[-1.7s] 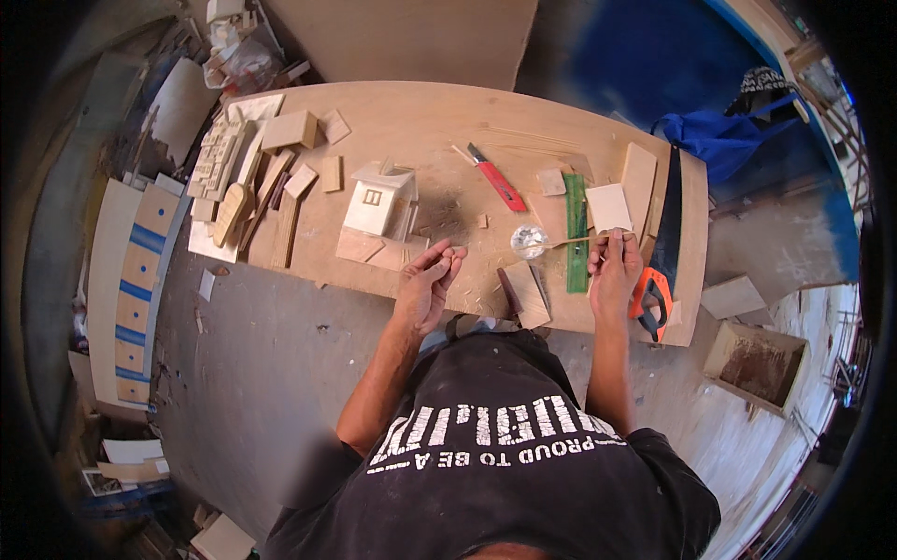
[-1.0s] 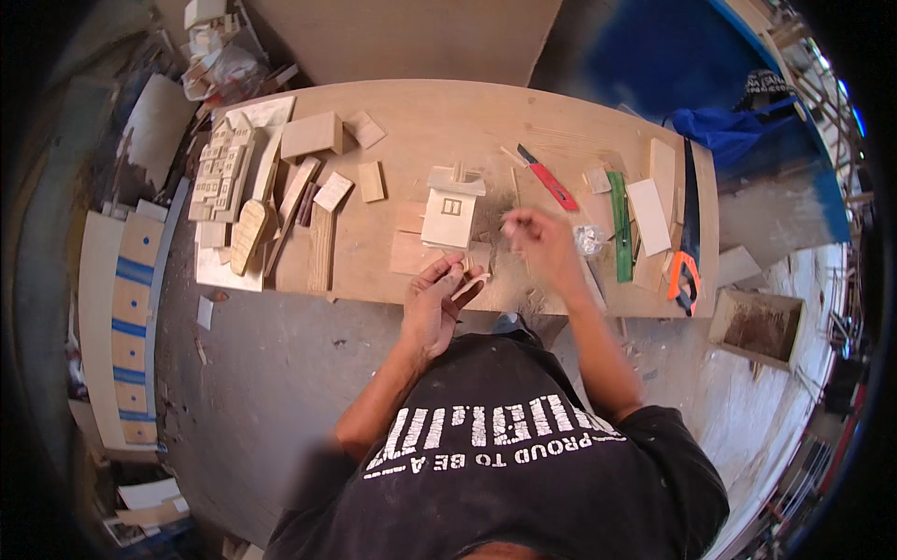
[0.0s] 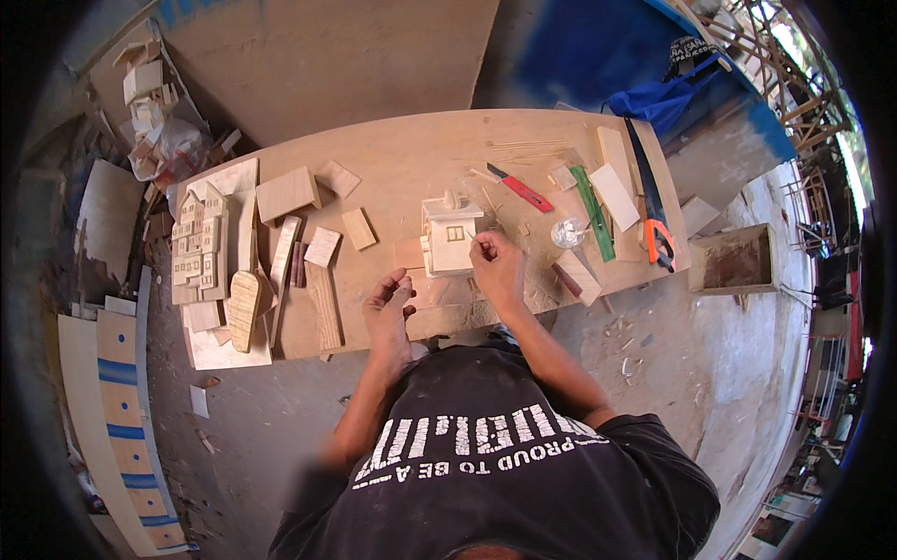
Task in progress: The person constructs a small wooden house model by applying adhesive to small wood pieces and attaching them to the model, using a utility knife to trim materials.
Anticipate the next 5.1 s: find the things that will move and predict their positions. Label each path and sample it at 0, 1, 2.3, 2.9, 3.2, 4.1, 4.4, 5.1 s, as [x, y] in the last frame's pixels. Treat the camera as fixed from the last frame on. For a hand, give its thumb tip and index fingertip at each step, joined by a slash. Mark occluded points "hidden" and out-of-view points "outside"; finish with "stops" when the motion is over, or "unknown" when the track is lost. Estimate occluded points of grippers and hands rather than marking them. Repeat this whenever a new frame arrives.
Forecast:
left hand: [409, 281]/[405, 273] [392, 291]/[388, 283] [391, 291]/[387, 283] [390, 291]/[386, 284] [390, 291]/[386, 284] [389, 293]/[386, 285] [391, 294]/[387, 287] [458, 290]/[448, 277]
right hand: [477, 245]/[477, 241] [474, 238]/[471, 228] [470, 241]/[468, 229] [473, 242]/[469, 231] [473, 242]/[470, 230] [472, 241]/[470, 231] [472, 243]/[470, 232] [512, 195]/[511, 178]

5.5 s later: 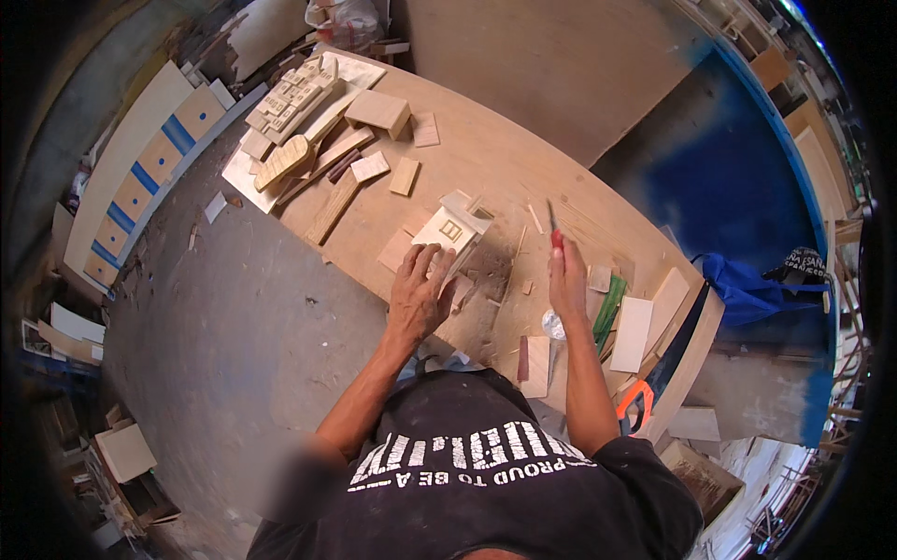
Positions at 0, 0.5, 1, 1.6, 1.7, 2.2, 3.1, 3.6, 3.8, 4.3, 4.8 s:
red utility knife: [556, 241] [491, 269] [488, 266] [487, 263] [487, 264] [486, 262] [484, 260] [495, 265] [491, 271] [472, 329] [425, 332]
tiny wood strip: hidden hidden [461, 236] [461, 236] [461, 236] [461, 236] [458, 237] [455, 243] [440, 246] [398, 302] [386, 301]
left hand: [454, 283]/[453, 252] [471, 296]/[469, 254] [474, 297]/[470, 254] [475, 296]/[467, 253] [475, 296]/[467, 252] [473, 293]/[468, 251] [452, 261]/[453, 240] [453, 259]/[450, 243] [443, 255]/[438, 240] [399, 302]/[399, 296] [388, 304]/[387, 298]
right hand: [551, 253]/[553, 238] [495, 274]/[491, 264] [493, 271]/[489, 259] [492, 269]/[487, 257] [492, 268]/[487, 258] [491, 267]/[490, 260] [489, 264]/[497, 268] [498, 268]/[501, 268] [498, 273]/[498, 272] [478, 331]/[479, 330] [431, 334]/[435, 334]

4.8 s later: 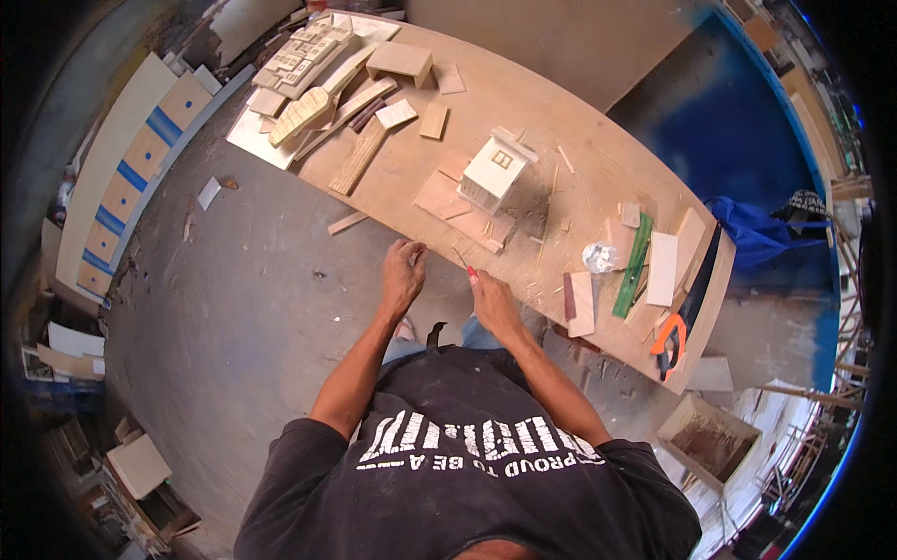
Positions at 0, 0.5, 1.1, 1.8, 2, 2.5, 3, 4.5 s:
red utility knife: [472, 274] [461, 262] [461, 254] [460, 253] [465, 252] [466, 274] [507, 316] [459, 324]
tiny wood strip: [422, 251] [435, 242] [441, 234] [440, 235] [442, 234] [437, 254] hidden [442, 296]
left hand: [424, 253]/[421, 248] [428, 252]/[432, 243] [434, 261]/[437, 239] [432, 258]/[436, 240] [430, 255]/[434, 235] [437, 251]/[439, 255] [354, 262]/[355, 269] [433, 304]/[436, 301]
right hand: [474, 278]/[477, 280] [462, 265]/[467, 267] [462, 261]/[469, 263] [468, 262]/[473, 258] [470, 262]/[475, 257] [470, 281]/[480, 276] [496, 318]/[506, 318] [453, 317]/[454, 316]

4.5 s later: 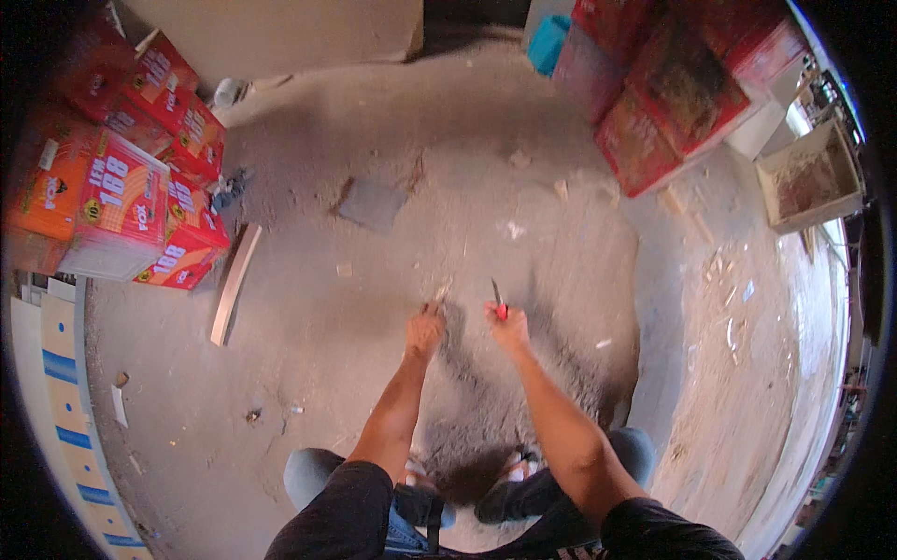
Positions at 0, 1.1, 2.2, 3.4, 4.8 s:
red utility knife: [502, 309] hidden hidden hidden outside

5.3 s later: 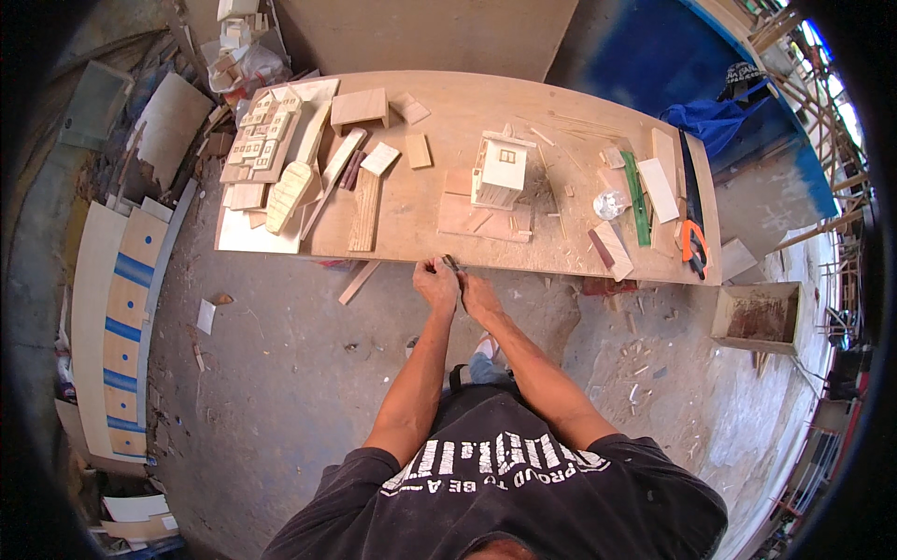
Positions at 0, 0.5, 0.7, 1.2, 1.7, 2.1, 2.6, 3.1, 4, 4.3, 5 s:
red utility knife: [460, 274] [472, 265] [470, 261] [506, 271] [525, 322] [625, 272] [676, 216] [669, 190] [600, 138] [610, 132] [608, 134]
long thin wooden stick: hidden hidden hidden hidden hidden hidden [593, 118] [593, 118] [593, 118] [554, 185] [535, 169]
left hand: [437, 257]/[437, 262] [449, 262]/[451, 268] [447, 255]/[453, 262] [404, 274]/[409, 274] [435, 347]/[435, 352] [539, 279]/[541, 275] [562, 144]/[566, 137] [550, 139]/[549, 136] [560, 150]/[558, 144] [565, 242]/[560, 237] [538, 177]/[536, 172]
right hand: [458, 272]/[461, 284] [460, 265]/[467, 261] [456, 266]/[457, 269] [492, 267]/[489, 274] [515, 323]/[518, 325] [615, 274]/[616, 272] [666, 212]/[665, 212] [660, 186]/[660, 189] [609, 139]/[604, 134] [613, 135]/[609, 132] [606, 139]/[606, 137]

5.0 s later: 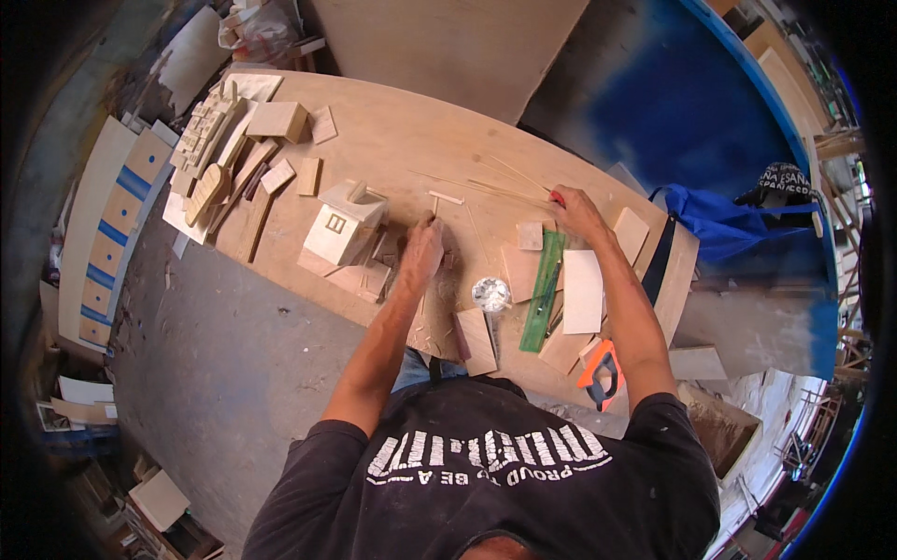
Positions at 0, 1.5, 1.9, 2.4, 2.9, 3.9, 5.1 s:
red utility knife: [558, 199] [367, 370] [335, 375] [348, 350] [357, 348] [328, 356] [346, 349]
tiny wood strip: hidden hidden hidden hidden [368, 324] [326, 317] [347, 314]
long thin wooden stick: [432, 221] [469, 258] stops
tiny wood sliver: hidden hidden [397, 289] [382, 310] [376, 313] [395, 271] hidden
left hand: [436, 229]/[437, 223] [341, 335]/[354, 345] [312, 341]/[323, 350] [355, 324]/[358, 322] [367, 325]/[370, 326] [321, 325]/[325, 325] [346, 316]/[348, 317]
right hand: [552, 204]/[555, 201] [403, 303]/[403, 293] [400, 289]/[405, 281] [387, 303]/[388, 303] [378, 314]/[379, 311] [393, 272]/[395, 265] [360, 305]/[360, 298]

